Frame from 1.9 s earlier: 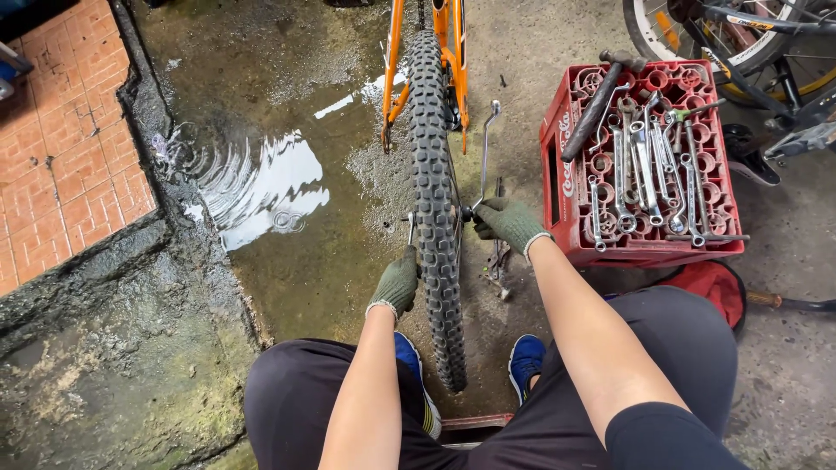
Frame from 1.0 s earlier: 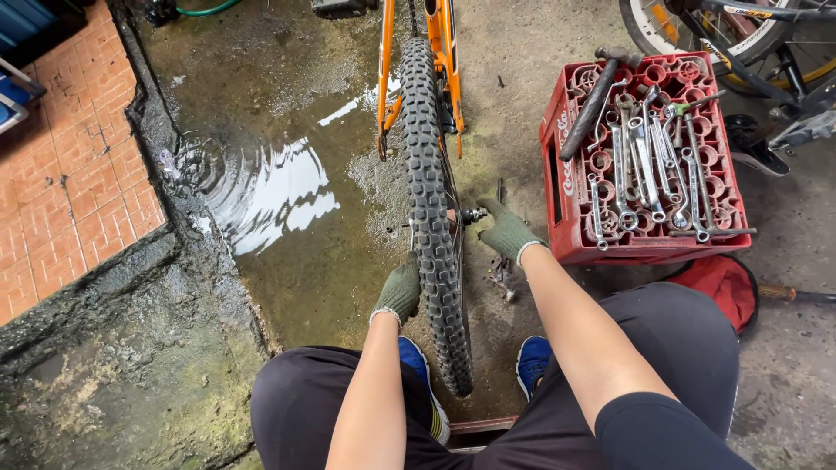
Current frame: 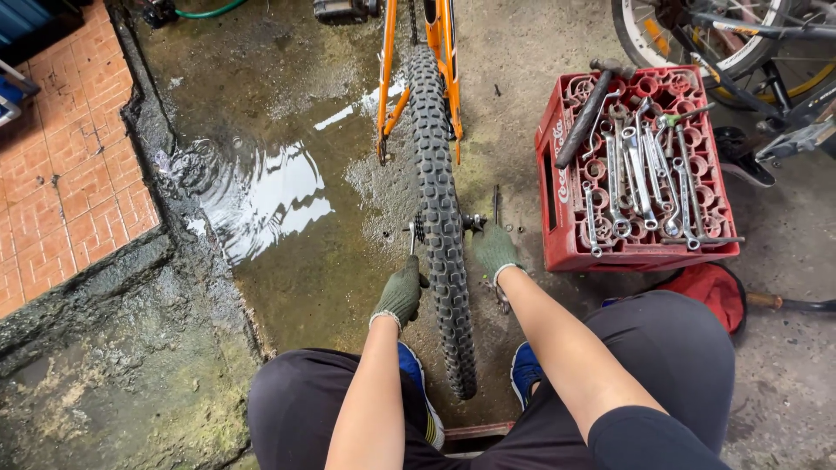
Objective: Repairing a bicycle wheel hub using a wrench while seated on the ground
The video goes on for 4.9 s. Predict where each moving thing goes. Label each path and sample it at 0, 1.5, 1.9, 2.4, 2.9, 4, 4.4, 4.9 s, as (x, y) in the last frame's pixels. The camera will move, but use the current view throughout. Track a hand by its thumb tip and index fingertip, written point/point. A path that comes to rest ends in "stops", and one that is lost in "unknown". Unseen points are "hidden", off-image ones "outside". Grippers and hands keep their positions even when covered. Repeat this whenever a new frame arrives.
right hand: (480, 233)/(479, 231) (481, 227)/(473, 200) (491, 228)/(479, 205) (484, 227)/(478, 203) (481, 225)/(487, 200) (483, 228)/(477, 200) stops

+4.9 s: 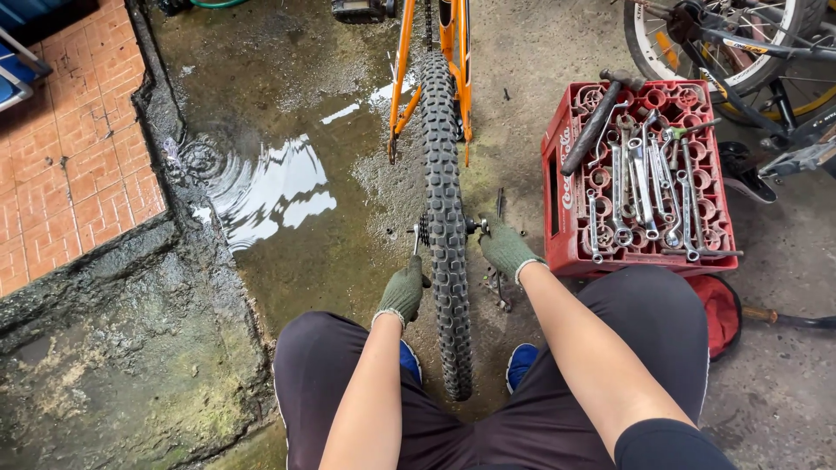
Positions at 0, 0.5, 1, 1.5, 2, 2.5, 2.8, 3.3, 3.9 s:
bicycle wheel with knobby tire: (447, 226) (447, 227) (448, 225) (446, 226) (457, 224) (466, 224) (448, 222) stops
long offset ring wrench: (486, 230) (488, 224) (489, 205) (489, 184) (494, 196) (506, 169) (505, 174) (516, 228) (508, 253)
right hand: (487, 239)/(481, 216) (489, 227)/(488, 214) (481, 216)/(484, 215) (484, 229)/(499, 199) (487, 211)/(500, 202) (482, 218)/(494, 197) (499, 228)/(492, 198) (505, 230)/(492, 210) (496, 224)/(496, 221)

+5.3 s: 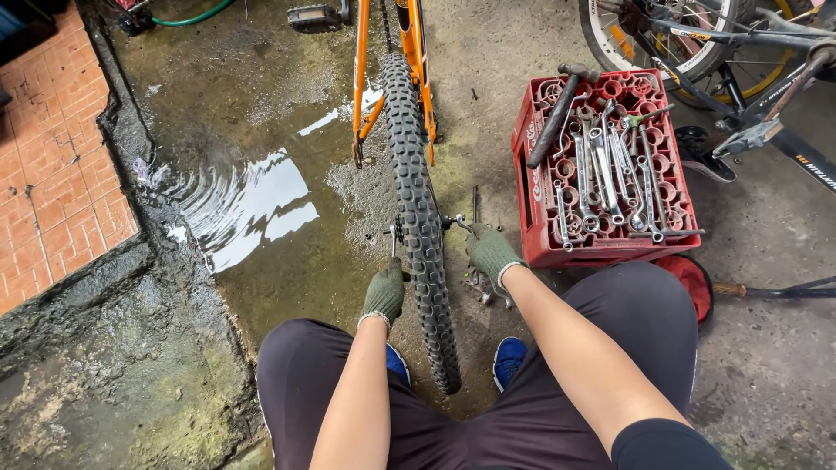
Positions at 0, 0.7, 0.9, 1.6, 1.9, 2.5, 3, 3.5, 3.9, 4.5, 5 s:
bicycle wheel with knobby tire: (421, 223) (420, 226) (414, 228) (437, 229) (439, 229) (437, 227) (440, 226) (444, 225) (445, 224) (432, 230) (432, 228)
long offset ring wrench: (470, 232) hidden hidden (469, 199) (468, 174) (467, 172) (468, 173) (469, 160) (467, 162) (480, 193) (492, 245)
left hand: (400, 259)/(411, 281) (398, 262)/(379, 247) (396, 263)/(379, 244) (400, 258)/(387, 239) (396, 257)/(390, 243) (395, 258)/(380, 238) (393, 254)/(390, 244) (394, 260)/(393, 242) (396, 259)/(395, 241) (398, 260)/(398, 240) (402, 255)/(401, 231)
right hand: (472, 236)/(469, 230) (448, 212)/(459, 230) (456, 214)/(459, 224) (452, 217)/(476, 206) (455, 220)/(462, 203) (455, 217)/(462, 201) (452, 219)/(461, 202) (457, 221)/(463, 206) (451, 218)/(459, 201) (468, 220)/(470, 209) (489, 250)/(473, 221)

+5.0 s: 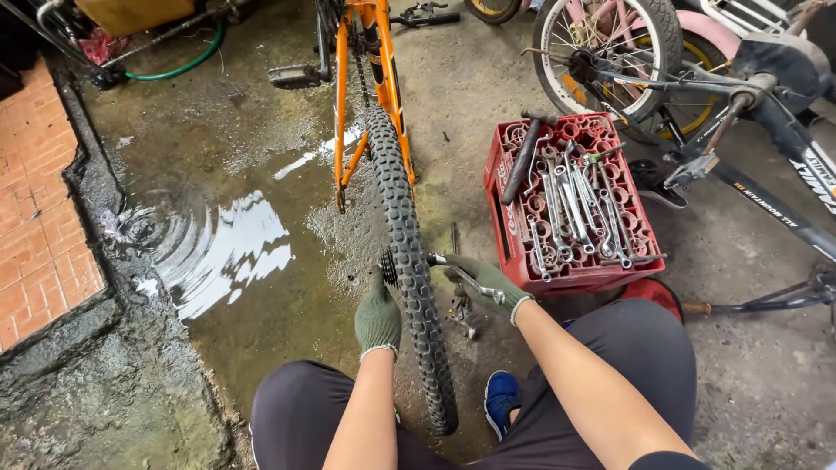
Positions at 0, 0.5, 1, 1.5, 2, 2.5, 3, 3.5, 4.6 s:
long offset ring wrench: (468, 278) (457, 308) (449, 270) (445, 271) (444, 269) (445, 271) (448, 247) (439, 217) (461, 276)
left hand: (381, 294)/(378, 270) (389, 296)/(380, 271) (385, 294)/(388, 293) (381, 293)/(384, 294) (379, 295)/(380, 287) (379, 295)/(380, 288) (378, 298)/(374, 274) (383, 293)/(383, 291) (379, 297)/(376, 278)
right hand: (465, 283)/(447, 256) (448, 278)/(443, 273) (449, 273)/(444, 258) (450, 280)/(441, 257) (443, 270)/(441, 257) (449, 271)/(443, 265) (441, 244)/(439, 263) (433, 256)/(439, 246) (446, 272)/(438, 260)

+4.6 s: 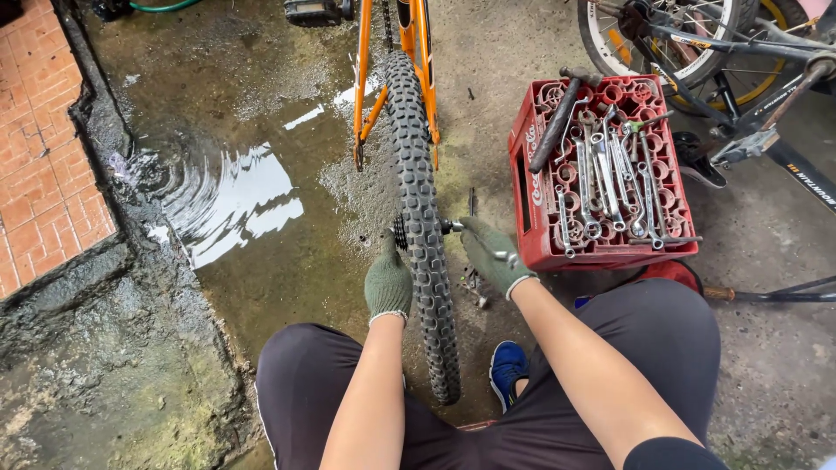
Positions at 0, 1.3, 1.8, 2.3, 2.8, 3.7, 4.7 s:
left hand: (394, 258)/(392, 238) (392, 258)/(388, 232) (394, 257)/(390, 234) (394, 256)/(393, 238) (395, 252)/(397, 253) (397, 249)/(397, 262) (392, 249)/(394, 249)
right hand: (467, 237)/(459, 223) (464, 219)/(470, 218) (457, 226)/(451, 223) (458, 228)/(460, 217) (456, 234)/(456, 221) (468, 225)/(470, 218) (469, 262)/(462, 224)

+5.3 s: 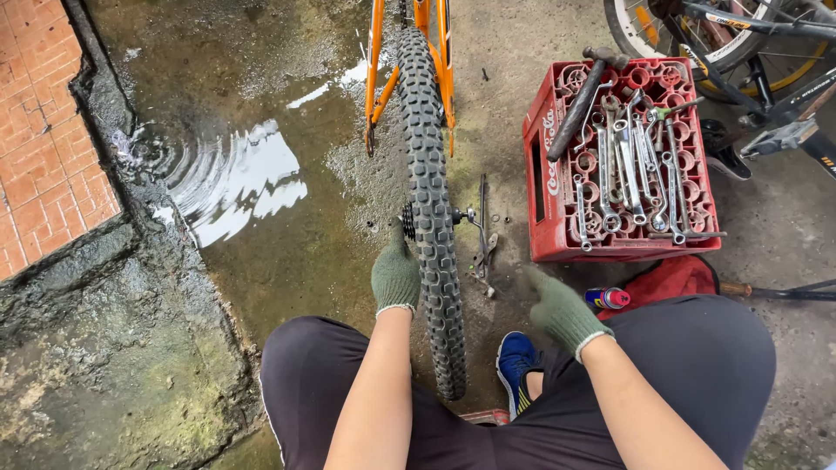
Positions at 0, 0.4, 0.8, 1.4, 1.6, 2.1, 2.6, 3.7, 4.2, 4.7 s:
long offset ring wrench: (482, 239) (474, 177) (475, 211) (479, 167) (481, 163) (498, 203) (496, 265) (497, 271) (478, 228) (460, 226)
right hand: (534, 301)/(515, 266) (491, 216)/(481, 233) (471, 208)/(469, 216) (465, 213)/(475, 195) (465, 218)/(475, 192) (488, 213)/(482, 202) (468, 226)/(475, 214) (473, 220)/(472, 219) (473, 223)/(475, 219) (467, 211)/(463, 220)

